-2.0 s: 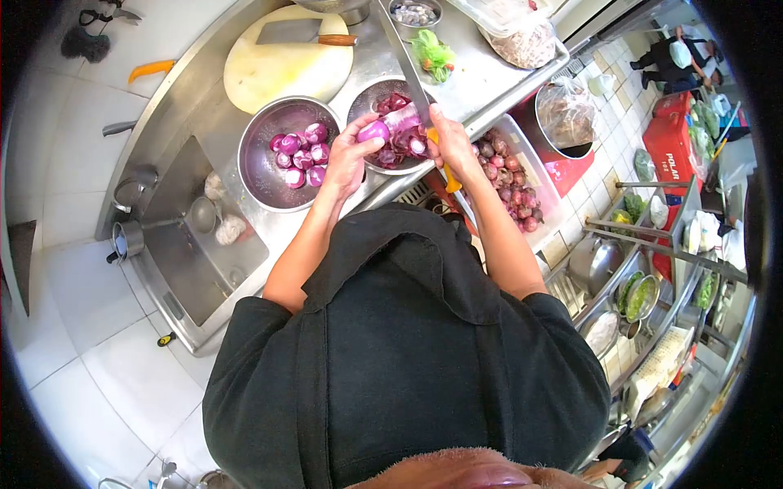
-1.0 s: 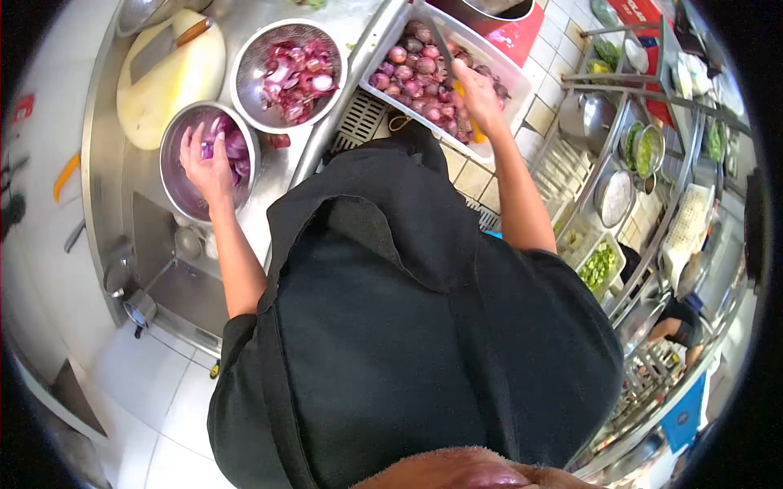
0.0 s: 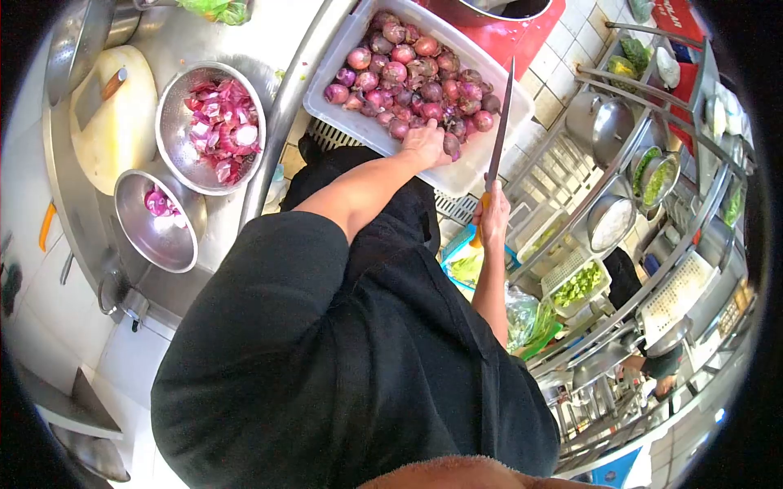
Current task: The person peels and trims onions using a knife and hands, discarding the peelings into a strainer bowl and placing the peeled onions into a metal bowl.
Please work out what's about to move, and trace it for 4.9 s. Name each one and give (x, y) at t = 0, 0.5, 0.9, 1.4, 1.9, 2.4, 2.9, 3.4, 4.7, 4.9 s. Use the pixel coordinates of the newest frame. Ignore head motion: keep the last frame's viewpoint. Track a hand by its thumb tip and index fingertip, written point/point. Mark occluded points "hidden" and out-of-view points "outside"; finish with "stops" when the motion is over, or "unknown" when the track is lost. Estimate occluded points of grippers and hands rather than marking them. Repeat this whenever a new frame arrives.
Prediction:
long knife with yellow handle: (497, 153) (415, 98) (177, 173) (146, 225) (157, 223) (145, 230) (196, 166) (171, 199) (149, 172) (148, 168)
red onion: (448, 144) (313, 128) (161, 194) (156, 217) (162, 211) (166, 218) (176, 229) (154, 207) (168, 200) (172, 193)
left hand: (446, 157)/(436, 135) (329, 169)/(316, 91) (171, 196)/(153, 166) (164, 228)/(158, 200) (168, 224)/(159, 197) (172, 229)/(163, 201) (172, 243)/(171, 211) (159, 217)/(147, 194) (171, 214)/(157, 180) (171, 201)/(160, 174)
right hand: (498, 181)/(481, 184) (431, 135)/(419, 159) (230, 206)/(237, 169) (188, 247)/(193, 194) (195, 247)/(203, 194) (186, 254)/(194, 200) (236, 192)/(255, 160) (216, 230)/(229, 187) (170, 176)/(200, 213) (167, 177)/(201, 205)

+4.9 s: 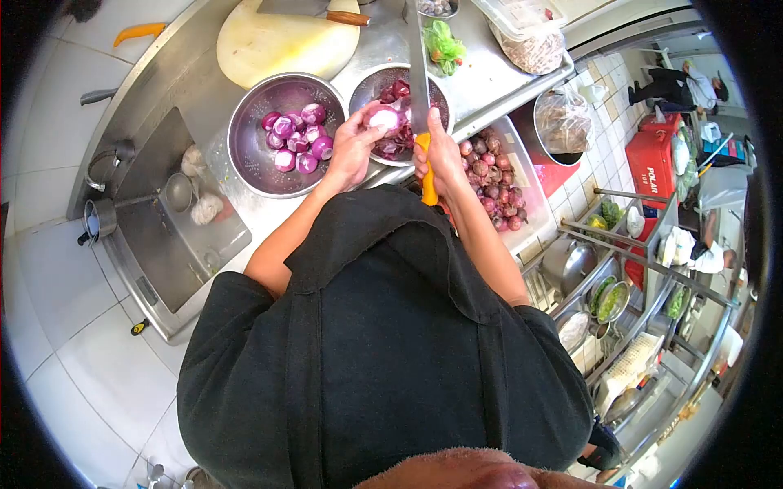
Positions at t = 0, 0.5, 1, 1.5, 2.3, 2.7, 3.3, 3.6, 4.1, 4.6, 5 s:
long knife with yellow handle: (420, 92) (403, 99) (344, 106) (404, 94) (426, 85) (422, 88) (381, 124) (416, 94) (424, 98) (526, 166) (520, 209)
red onion: (382, 121) (368, 115) (378, 125) (379, 137) (373, 142) (363, 131) (367, 130) (359, 125) (274, 99) (290, 101) (290, 101)
left hand: (384, 125)/(380, 103) (359, 112)/(375, 104) (380, 132)/(388, 116) (368, 150)/(386, 116) (373, 142)/(383, 122) (367, 135)/(373, 114) (378, 148)/(379, 122) (365, 141)/(361, 102) (282, 105)/(272, 85) (378, 122)/(380, 109) (454, 187)/(455, 177)
right hand: (436, 109)/(421, 145) (420, 128)/(419, 127) (394, 148)/(399, 121) (425, 119)/(423, 155) (442, 102)/(436, 135) (434, 108)/(431, 110) (402, 142)/(394, 128) (432, 121)/(428, 150) (440, 132)/(439, 162) (513, 193)/(508, 194) (508, 229)/(503, 234)

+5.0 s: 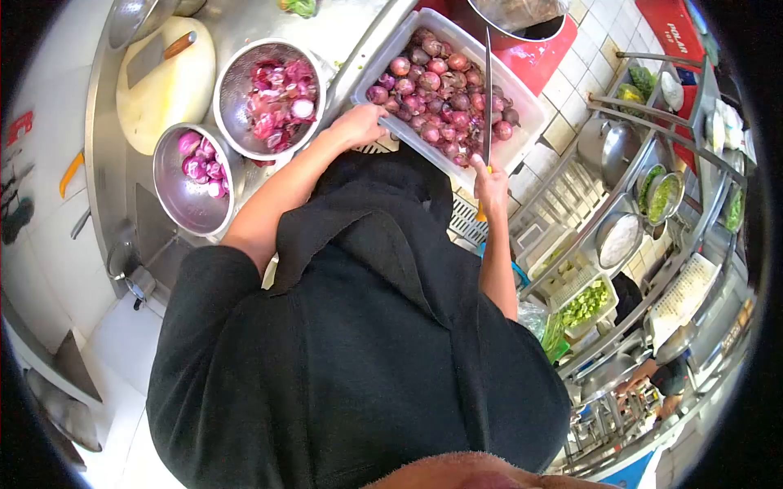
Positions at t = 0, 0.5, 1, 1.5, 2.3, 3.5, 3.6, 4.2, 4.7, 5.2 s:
long knife with yellow handle: (487, 122) (506, 139) (500, 137) (445, 84) (233, 137) (206, 135) (194, 147) (194, 154) (174, 147) (191, 124)
red onion: hidden hidden hidden (389, 82) (226, 143) (214, 151) (210, 154) stops
left hand: (384, 130)/(385, 115) (392, 93)/(388, 87) (406, 104)/(397, 101) (382, 65)/(391, 60) (231, 147)/(231, 122) (228, 161)/(212, 134) (226, 160)/(206, 131) (213, 154)/(207, 131) (219, 163)/(197, 142) (222, 166)/(195, 145)
right hand: (474, 155)/(474, 161) (494, 174)/(497, 169) (488, 169)/(490, 163) (445, 131)/(447, 116) (285, 170)/(296, 139) (233, 157)/(243, 121) (232, 169)/(239, 131) (232, 178)/(242, 140) (210, 180)/(224, 135) (216, 137)/(242, 166)

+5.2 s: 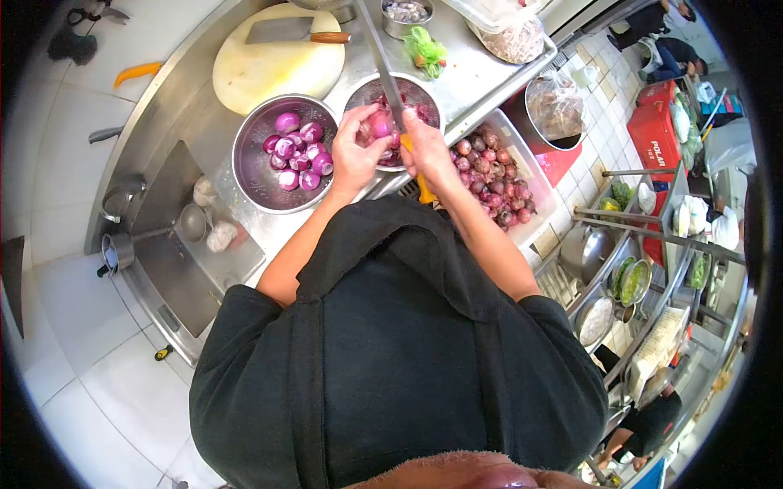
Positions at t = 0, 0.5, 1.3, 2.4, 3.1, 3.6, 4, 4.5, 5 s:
long knife with yellow handle: (390, 89) (401, 87) (376, 95) (382, 106) (551, 197) (526, 227) (531, 228) (505, 145) (399, 110)
red onion: (379, 123) (369, 120) (370, 124) (269, 122) hidden hidden hidden hidden hidden
red onion: hidden hidden hidden hidden hidden hidden hidden (494, 151) (405, 124)
left hand: (389, 137)/(376, 107) (367, 122)/(366, 108) (377, 136)/(369, 107) (272, 126)/(261, 116) (468, 204)/(472, 194) (472, 198)/(470, 195) (502, 207)/(494, 192) (494, 146)/(496, 140) (421, 125)/(414, 108)
right hand: (411, 111)/(406, 146) (421, 106)/(410, 144) (405, 119)/(389, 134) (405, 136)/(424, 116) (538, 224)/(539, 212) (517, 254)/(519, 247) (520, 252)/(522, 247) (510, 188)/(515, 173) (441, 152)/(440, 137)

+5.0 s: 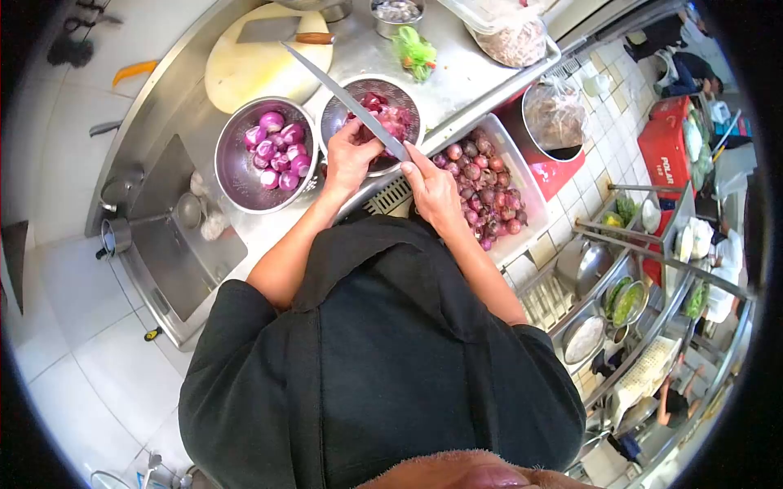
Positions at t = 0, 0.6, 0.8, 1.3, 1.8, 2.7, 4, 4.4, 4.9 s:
long knife with yellow handle: (365, 117) (376, 95) (387, 89) (382, 84) (359, 101) (367, 101) (320, 111) (319, 110) (357, 104)
red onion: (369, 132) (359, 122) (348, 120) (344, 117) (324, 109) (360, 136) (337, 134) stops
left hand: (386, 134)/(381, 115) (373, 138)/(356, 105) (344, 134)/(350, 100) (359, 130)/(347, 102) (327, 116)/(322, 95) (367, 147)/(364, 123) (346, 143)/(342, 119) (348, 144)/(337, 119) (330, 144)/(336, 117)
right hand: (404, 163)/(409, 145) (393, 111)/(375, 143) (410, 104)/(377, 137) (401, 103)/(380, 135) (377, 133)/(383, 117) (380, 124)/(379, 152) (349, 146)/(359, 130) (348, 144)/(357, 132) (374, 121)/(374, 152)

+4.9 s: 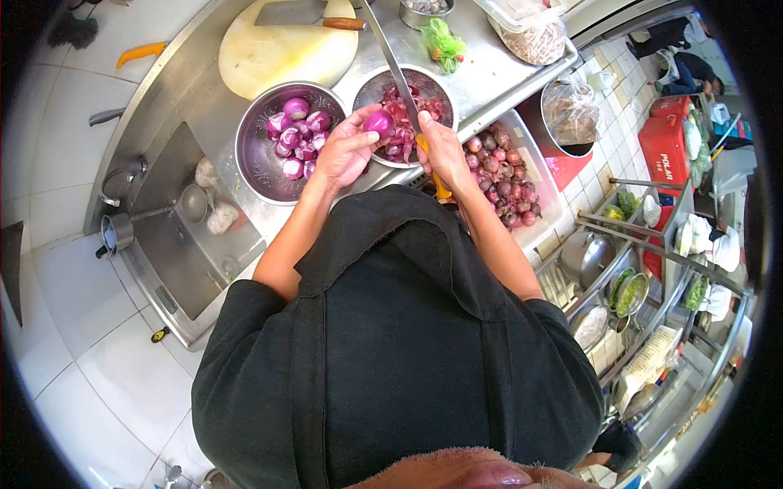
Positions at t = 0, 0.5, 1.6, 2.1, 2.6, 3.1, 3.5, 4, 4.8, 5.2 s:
long knife with yellow handle: (405, 94) (397, 96) (399, 102) (378, 109) (403, 131) (433, 145) (492, 141) (559, 238) (549, 239) (556, 229)
red onion: (378, 123) (367, 116) (369, 123) (302, 133) hidden hidden hidden hidden hidden hidden
red onion: hidden hidden hidden hidden hidden hidden hidden hidden (529, 216) (535, 195)
left hand: (377, 133)/(380, 106) (360, 116)/(368, 101) (363, 136)/(364, 107) (313, 126)/(302, 108) (403, 138)/(399, 123) (397, 105)/(395, 99) (551, 181)/(564, 168) (528, 214)/(541, 209) (524, 224)/(535, 214) (543, 204)/(545, 191)
right hand: (423, 112)/(419, 144) (417, 124)/(413, 117) (419, 127)/(426, 113) (401, 155)/(413, 126) (420, 169)/(445, 120) (441, 176)/(463, 132) (499, 192)/(509, 167) (537, 262)/(543, 257) (528, 257)/(532, 252) (534, 245)/(536, 240)

